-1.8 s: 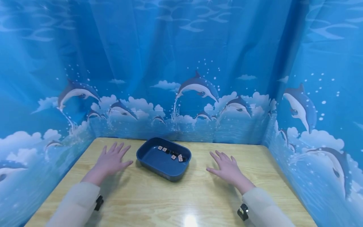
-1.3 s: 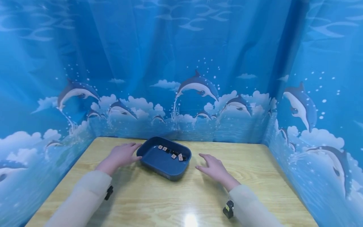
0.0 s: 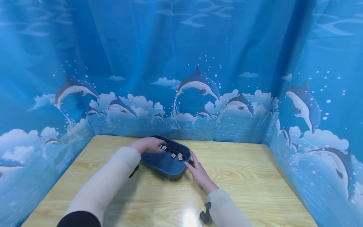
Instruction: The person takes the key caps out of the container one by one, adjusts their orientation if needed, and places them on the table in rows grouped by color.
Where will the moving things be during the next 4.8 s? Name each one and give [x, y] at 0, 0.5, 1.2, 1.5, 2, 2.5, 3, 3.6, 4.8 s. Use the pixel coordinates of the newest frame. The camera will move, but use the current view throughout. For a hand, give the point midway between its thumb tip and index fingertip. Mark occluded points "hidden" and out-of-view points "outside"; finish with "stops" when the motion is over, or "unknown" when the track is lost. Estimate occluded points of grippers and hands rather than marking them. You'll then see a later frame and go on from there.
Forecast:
left hand: [165, 148] [174, 152] [179, 157] [177, 159] [177, 159] [176, 160] [175, 160] [175, 163] [175, 157]

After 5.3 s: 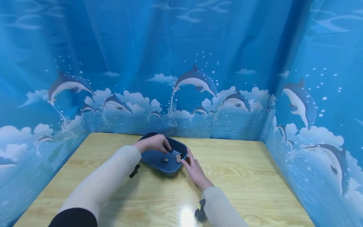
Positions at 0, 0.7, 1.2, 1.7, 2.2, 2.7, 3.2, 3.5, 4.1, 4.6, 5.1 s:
black key cap: [170, 151] [160, 156] [153, 162] [149, 173] [152, 179] [153, 181] stops
left hand: [169, 153] [161, 158] [154, 163] [150, 175] [152, 181] [153, 183] [153, 184] [153, 180] [160, 165] [166, 156] [171, 149]

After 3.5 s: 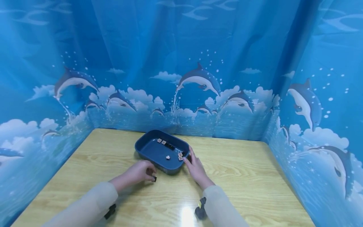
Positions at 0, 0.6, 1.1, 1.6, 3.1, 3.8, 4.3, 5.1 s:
left hand: [155, 177] [162, 162] [169, 154] [173, 147] [175, 154] [175, 156] [174, 153] [169, 154]

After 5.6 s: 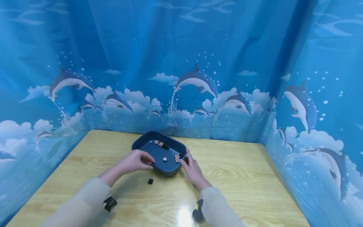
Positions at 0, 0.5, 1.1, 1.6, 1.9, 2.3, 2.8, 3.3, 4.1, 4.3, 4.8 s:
black key cap: [153, 165] [145, 175] [144, 180] stops
left hand: [154, 166] [144, 178] [143, 182] [143, 181] [143, 182] [144, 176] [151, 164] [159, 155] [165, 149] stops

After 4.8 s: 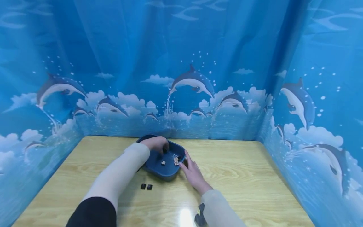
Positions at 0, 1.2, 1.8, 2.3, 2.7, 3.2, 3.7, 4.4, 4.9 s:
black key cap: hidden hidden [167, 157] [162, 159] [155, 163] [147, 173] [138, 179] [135, 184] [136, 186]
left hand: [166, 153] [170, 159] [169, 160] [164, 161] [157, 166] [147, 175] [138, 181] [136, 186] [134, 187]

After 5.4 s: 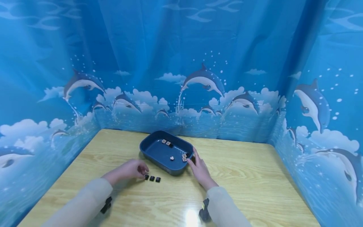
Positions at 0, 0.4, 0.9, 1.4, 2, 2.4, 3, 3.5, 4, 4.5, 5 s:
left hand: [145, 176] [150, 168] [157, 159] [164, 150] [169, 144] [172, 144] [175, 146] [179, 149] [179, 153] [180, 156] [179, 157]

